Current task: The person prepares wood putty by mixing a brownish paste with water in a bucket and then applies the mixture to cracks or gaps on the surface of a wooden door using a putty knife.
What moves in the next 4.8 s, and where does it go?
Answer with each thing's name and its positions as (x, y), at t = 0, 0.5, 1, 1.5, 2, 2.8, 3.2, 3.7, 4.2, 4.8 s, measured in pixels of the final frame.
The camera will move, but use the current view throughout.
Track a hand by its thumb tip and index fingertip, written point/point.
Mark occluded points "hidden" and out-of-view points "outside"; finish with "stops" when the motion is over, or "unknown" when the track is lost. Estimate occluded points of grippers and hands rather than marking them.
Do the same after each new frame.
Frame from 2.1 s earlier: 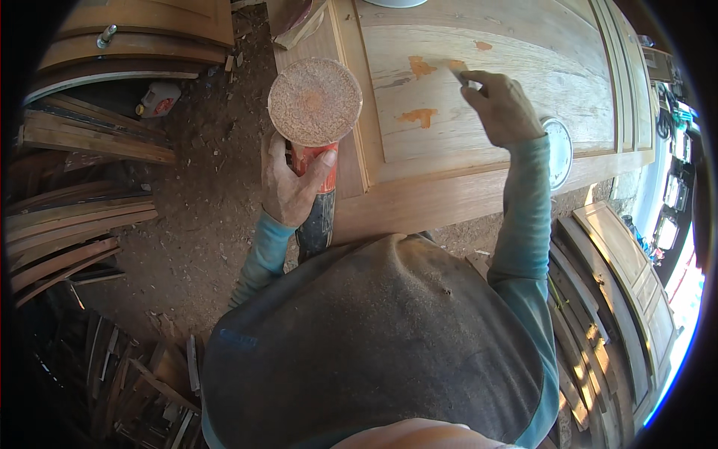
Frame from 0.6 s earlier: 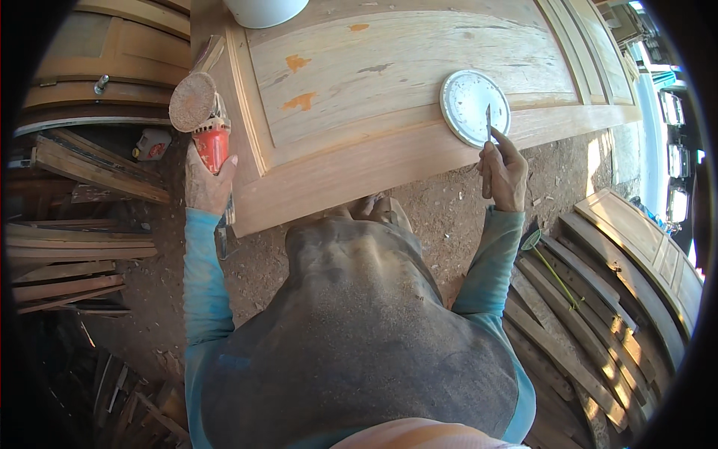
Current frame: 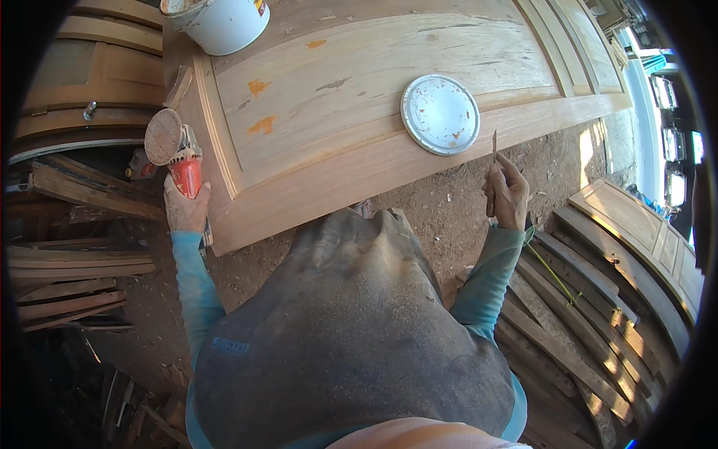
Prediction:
red angle grinder with sanding disc: (185, 172) (197, 176) stops
putty knife: (494, 157) (484, 101) (463, 50) (456, 58) (412, 41) (409, 43) (415, 42) (398, 52) (422, 61) (449, 76)
left hand: (207, 186)/(173, 169) (218, 184)/(179, 169) (397, 75)/(354, 53) (419, 78)/(405, 59) (316, 135)/(309, 123) (309, 129)/(307, 118) (308, 128)/(306, 119) (305, 125)/(304, 117) (303, 126)/(303, 120) (299, 125)/(298, 120)
right hand: (494, 166)/(496, 154) (487, 110)/(484, 100) (472, 53)/(464, 51) (456, 62)/(456, 53) (413, 49)/(415, 40) (414, 53)/(414, 44) (417, 53)/(417, 43) (408, 61)/(406, 56) (427, 72)/(426, 65) (454, 86)/(453, 78)

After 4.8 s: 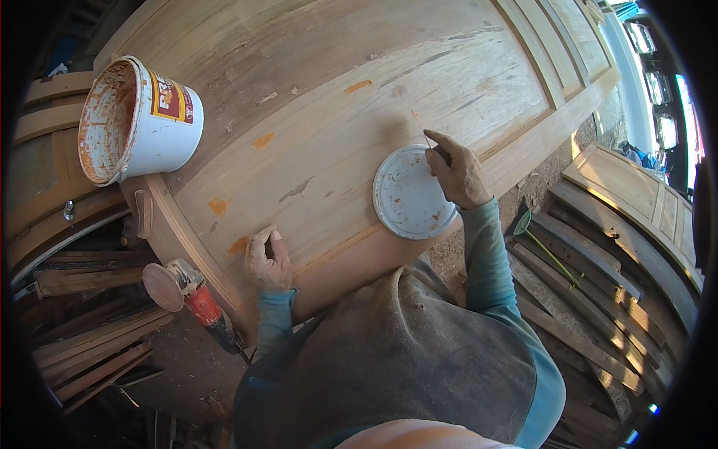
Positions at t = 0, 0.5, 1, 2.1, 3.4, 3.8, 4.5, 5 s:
putty knife: (425, 137) (490, 135) (500, 130) (476, 107) (484, 95) (483, 97) (169, 110) (189, 74)
left hand: (274, 232)/(272, 226) (269, 231)/(266, 225) (266, 235)/(261, 228) (266, 241)/(263, 237) (269, 233)/(266, 231) (270, 234)/(266, 233) (154, 154)/(97, 175) (150, 134)/(96, 152)
right hand: (432, 153)/(430, 135) (493, 147)/(490, 131) (505, 141)/(501, 126) (483, 120)/(478, 104) (488, 108)/(485, 91) (488, 109)/(481, 96) (201, 115)/(172, 95) (203, 84)/(204, 82)

